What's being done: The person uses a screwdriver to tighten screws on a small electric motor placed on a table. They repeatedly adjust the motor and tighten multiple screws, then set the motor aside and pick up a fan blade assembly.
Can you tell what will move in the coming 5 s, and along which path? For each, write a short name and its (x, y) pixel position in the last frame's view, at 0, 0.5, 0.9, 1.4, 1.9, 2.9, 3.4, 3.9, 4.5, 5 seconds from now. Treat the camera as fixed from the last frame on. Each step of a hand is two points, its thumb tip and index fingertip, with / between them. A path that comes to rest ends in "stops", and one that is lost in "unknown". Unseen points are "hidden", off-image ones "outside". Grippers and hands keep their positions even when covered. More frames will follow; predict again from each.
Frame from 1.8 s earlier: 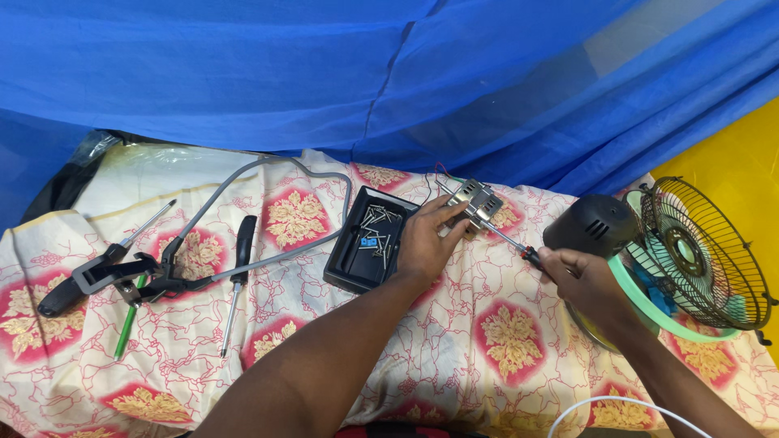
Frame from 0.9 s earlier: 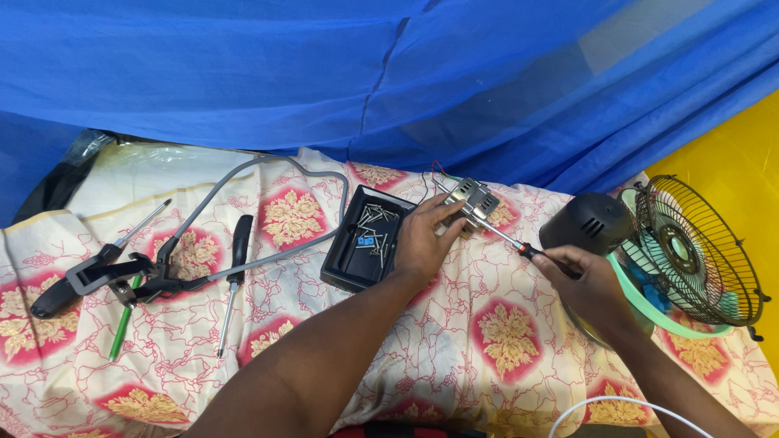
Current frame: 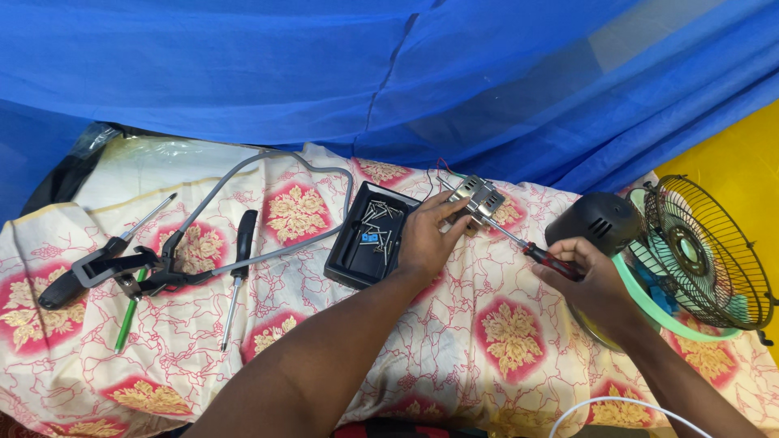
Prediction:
red and black screwdriver: (533, 251) (532, 252) (531, 253) (525, 254) (516, 261) (513, 253) (513, 252) (508, 251) (514, 250) (508, 251)
left hand: (469, 219)/(466, 197) (469, 220)/(466, 197) (467, 220)/(465, 197) (468, 219)/(458, 202) (461, 209)/(458, 195) stops
right hand: (540, 270)/(547, 260) (547, 275)/(546, 263) (549, 265)/(541, 278) (525, 272)/(524, 242) (527, 258)/(520, 270) (508, 265)/(509, 249) (507, 261)/(510, 251) (502, 255)/(495, 251) (509, 260)/(507, 238) (502, 262)/(497, 240)

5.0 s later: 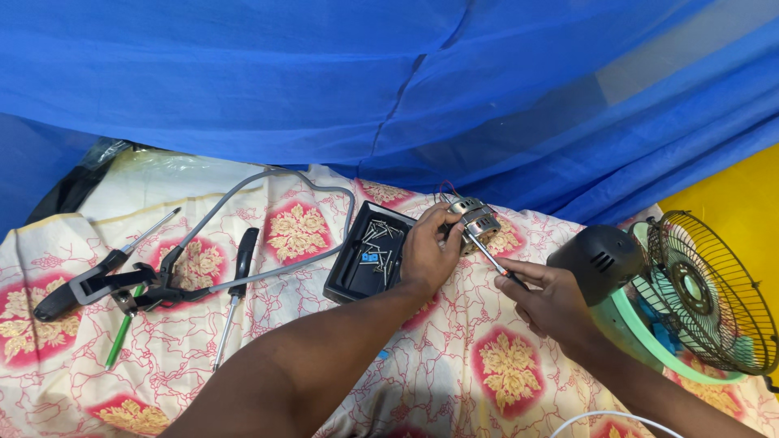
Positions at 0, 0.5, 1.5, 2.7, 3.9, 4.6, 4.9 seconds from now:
small metal electric motor: (473, 223) (473, 225) (480, 212) (495, 206) (485, 247) (491, 245) (487, 239)
red and black screwdriver: (506, 274) (509, 273) (538, 297) (536, 291) (538, 308) (556, 318) (556, 318)
left hand: (460, 226)/(458, 217) (462, 225)/(455, 215) (496, 228)/(464, 196) (505, 205)/(469, 187) (485, 274)/(487, 237) (497, 263)/(487, 215) (491, 258)/(480, 213)
right hand: (500, 285)/(496, 262) (504, 283)/(501, 262) (532, 309)/(545, 288) (533, 306)/(543, 285) (533, 315)/(536, 293) (602, 338)/(616, 327) (626, 330)/(639, 309)

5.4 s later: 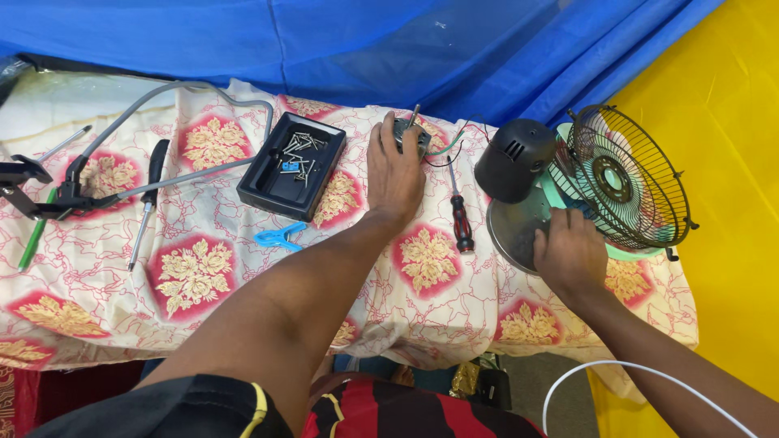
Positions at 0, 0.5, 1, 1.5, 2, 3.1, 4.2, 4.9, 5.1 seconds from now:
black plastic motor cover: (514, 159) (514, 159) (535, 146) (524, 124) (498, 130) (430, 136) stops
mint green curved plastic handle: (559, 204) (564, 205) (572, 206) (569, 200) (553, 206) (515, 209) (472, 196) (391, 166) (388, 162)
black wire fan grille with clips: (623, 175) (623, 175) (623, 175) (623, 175) (623, 175) (639, 181) (605, 124) (476, 90) (469, 81)
left hand: (412, 158)/(415, 127) (427, 166)/(410, 118) (541, 171)/(528, 103) (529, 163)/(521, 90) (546, 151)/(543, 98) (557, 123)/(544, 131) (499, 97)/(457, 118) (421, 78)/(412, 114) (396, 87)/(393, 107)
right hand: (538, 233)/(554, 211) (535, 233)/(550, 214) (539, 233)/(555, 212) (539, 230)/(562, 203) (551, 221)/(562, 214) (609, 229)/(641, 226) (560, 178)/(584, 178) (452, 156)/(469, 150) (442, 146)/(459, 134)

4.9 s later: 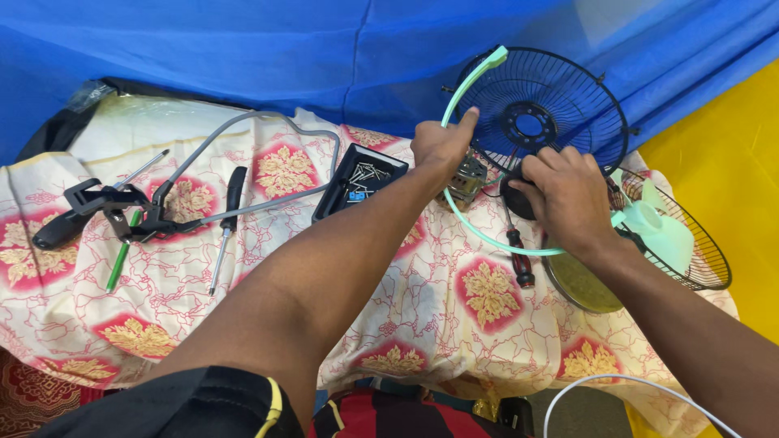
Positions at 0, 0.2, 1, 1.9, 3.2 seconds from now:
small metal electric motor: (463, 181) (463, 181) (463, 181) (465, 188) (616, 208)
mint green curved plastic handle: (448, 195) (443, 190) (424, 193) (414, 212) (446, 202)
black wire fan grille with clips: (533, 122) (520, 111) (527, 97) (558, 160) (546, 106)
left hand: (478, 109)/(465, 143) (450, 117)/(443, 136) (444, 124)/(439, 143) (463, 132)/(459, 152) (461, 142)/(460, 170)
right hand: (512, 186)/(530, 181) (503, 176)/(521, 166) (561, 197)/(524, 192) (454, 205)/(464, 177) (652, 186)/(623, 189)

